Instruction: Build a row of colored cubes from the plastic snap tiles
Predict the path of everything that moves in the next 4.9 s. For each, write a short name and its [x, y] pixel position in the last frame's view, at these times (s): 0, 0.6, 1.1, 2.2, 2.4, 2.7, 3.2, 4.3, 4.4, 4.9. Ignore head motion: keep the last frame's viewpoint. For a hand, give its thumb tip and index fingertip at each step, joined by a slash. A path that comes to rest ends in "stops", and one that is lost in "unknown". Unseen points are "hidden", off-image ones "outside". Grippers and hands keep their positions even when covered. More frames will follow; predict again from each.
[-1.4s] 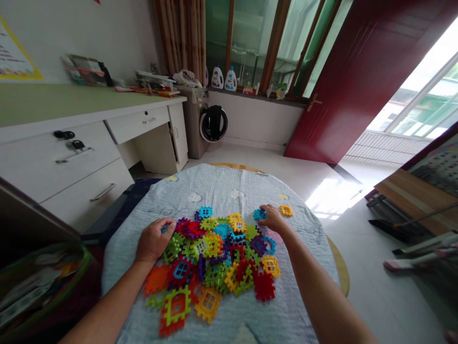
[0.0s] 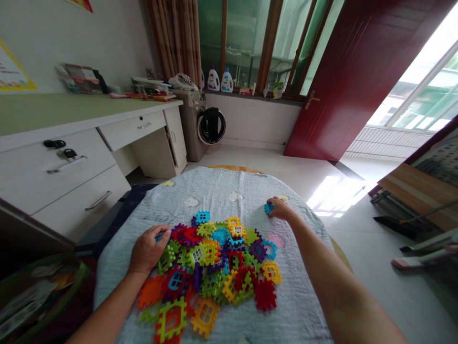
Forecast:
yellow snap tile: [236, 226] [236, 226] [235, 227] [236, 221] [237, 217] [237, 218] [238, 218] [247, 216] stops
right hand: [271, 215]/[266, 205] [254, 232]/[252, 222] [239, 242]/[236, 229] [238, 230]/[235, 217] [240, 224]/[239, 214] [235, 226]/[237, 214] [239, 226]/[239, 215] [245, 222]/[246, 212] stops

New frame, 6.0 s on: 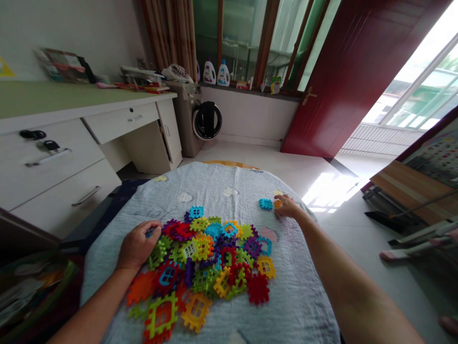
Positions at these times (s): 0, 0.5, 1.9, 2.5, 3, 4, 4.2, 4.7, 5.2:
light blue window tile: [196, 212] [196, 212] [196, 212] [207, 226] [230, 244] stops
left hand: [159, 228]/[160, 227] [159, 228]/[160, 228] [158, 227]/[164, 226] [158, 227]/[165, 225] [162, 228]/[165, 226] [164, 254]/[180, 248] [152, 272]/[171, 262] [168, 231]/[173, 225] [174, 224]/[174, 221]
right hand: [277, 210]/[275, 199] [278, 209]/[276, 200] [219, 214]/[217, 202] [202, 237]/[195, 226] [236, 266]/[226, 249] [260, 250]/[256, 239] stops

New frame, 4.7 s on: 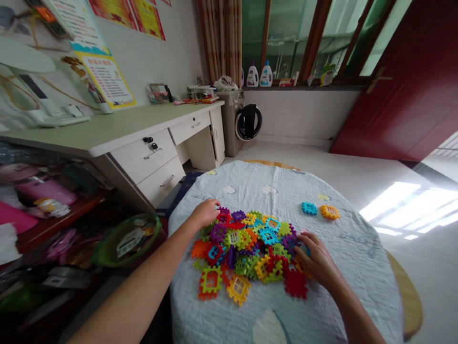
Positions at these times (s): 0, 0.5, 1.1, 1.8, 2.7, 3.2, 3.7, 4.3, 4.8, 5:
purple snap tile: [223, 214] [223, 211] [216, 235] [216, 232] [244, 200] [252, 200] [251, 200] [251, 202] [289, 203] [290, 203]
left hand: [218, 213]/[221, 209] [222, 209]/[222, 207] [208, 243]/[218, 233] [212, 242]/[222, 227] [242, 210]/[244, 199] [249, 208]/[249, 190] [205, 209]/[205, 207] stops
right hand: [296, 247]/[295, 239] [297, 248]/[295, 240] [297, 248]/[295, 240] [297, 249]/[294, 241] [297, 249]/[294, 241] [298, 248]/[295, 240] [274, 223]/[270, 215] [256, 210]/[253, 199] [292, 211]/[288, 199] [291, 212]/[287, 198]

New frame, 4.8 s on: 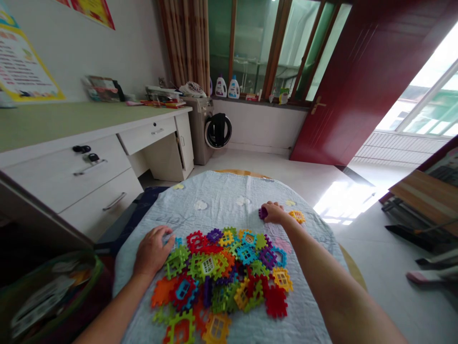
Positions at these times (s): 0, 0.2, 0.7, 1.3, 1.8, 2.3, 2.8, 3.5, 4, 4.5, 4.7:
light blue arch tile: [278, 257] [278, 257] [278, 257] [278, 257] [278, 257] [278, 257] [279, 256] [279, 254] [293, 245] [282, 251] [286, 253]
right hand: [266, 220]/[261, 209] [265, 222]/[261, 208] [266, 219]/[262, 206] [266, 221]/[261, 211] [268, 221]/[265, 206] [276, 260]/[272, 252] [266, 261]/[262, 251] [285, 264]/[278, 247] [294, 248]/[288, 244] [286, 261]/[277, 254] [285, 256]/[277, 249]

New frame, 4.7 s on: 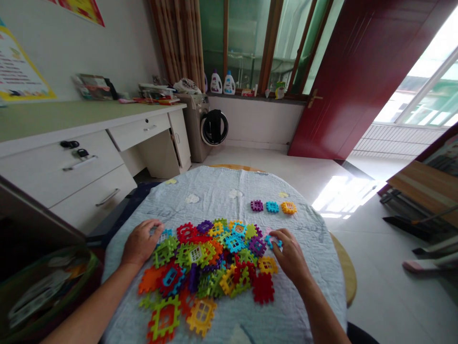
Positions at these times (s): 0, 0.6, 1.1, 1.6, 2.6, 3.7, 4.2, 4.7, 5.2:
light blue window tile: [235, 243] [237, 238] [271, 228] [274, 238] [272, 239] [271, 205] [270, 205] [269, 204] [273, 205]
light blue arch tile: [274, 241] [273, 242] [273, 242] [273, 242] [272, 242] [271, 206] [270, 207] [269, 206] [273, 206]
right hand: [273, 244]/[266, 237] [239, 250]/[232, 244] [270, 229]/[270, 229] [274, 238]/[273, 230] [270, 243]/[273, 235] [274, 212]/[268, 201] [274, 214]/[266, 199] [275, 213]/[266, 201] [274, 251]/[268, 234]

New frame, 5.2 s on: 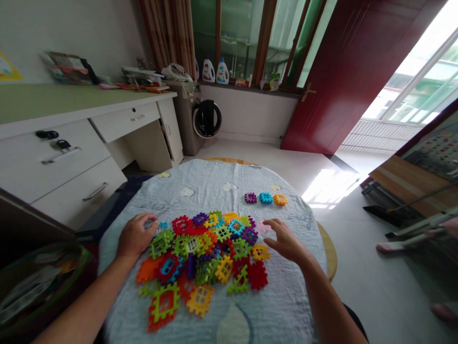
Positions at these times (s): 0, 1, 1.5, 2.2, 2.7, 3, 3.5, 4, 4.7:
yellow window tile: [260, 252] [259, 234] [256, 237] [256, 238] [258, 237] [258, 233] [244, 235] [263, 226] [266, 235]
yellow window tile: hidden [211, 221] [211, 221] [211, 220] [230, 221] [243, 236] [243, 237] [263, 227] [266, 237]
left hand: [155, 222]/[155, 221] [154, 221]/[154, 221] [162, 217]/[160, 219] [210, 230]/[212, 218] [228, 230]/[234, 213] [238, 238]/[242, 219] [162, 224]/[158, 221] [162, 227]/[160, 227] [161, 228]/[160, 228]
right hand: [266, 239]/[261, 224] [261, 233]/[261, 227] [260, 236]/[258, 229] [257, 246]/[255, 229] [258, 245]/[254, 231] [258, 241]/[255, 227] [245, 244]/[240, 228] [262, 236]/[258, 221] [269, 243]/[263, 231]

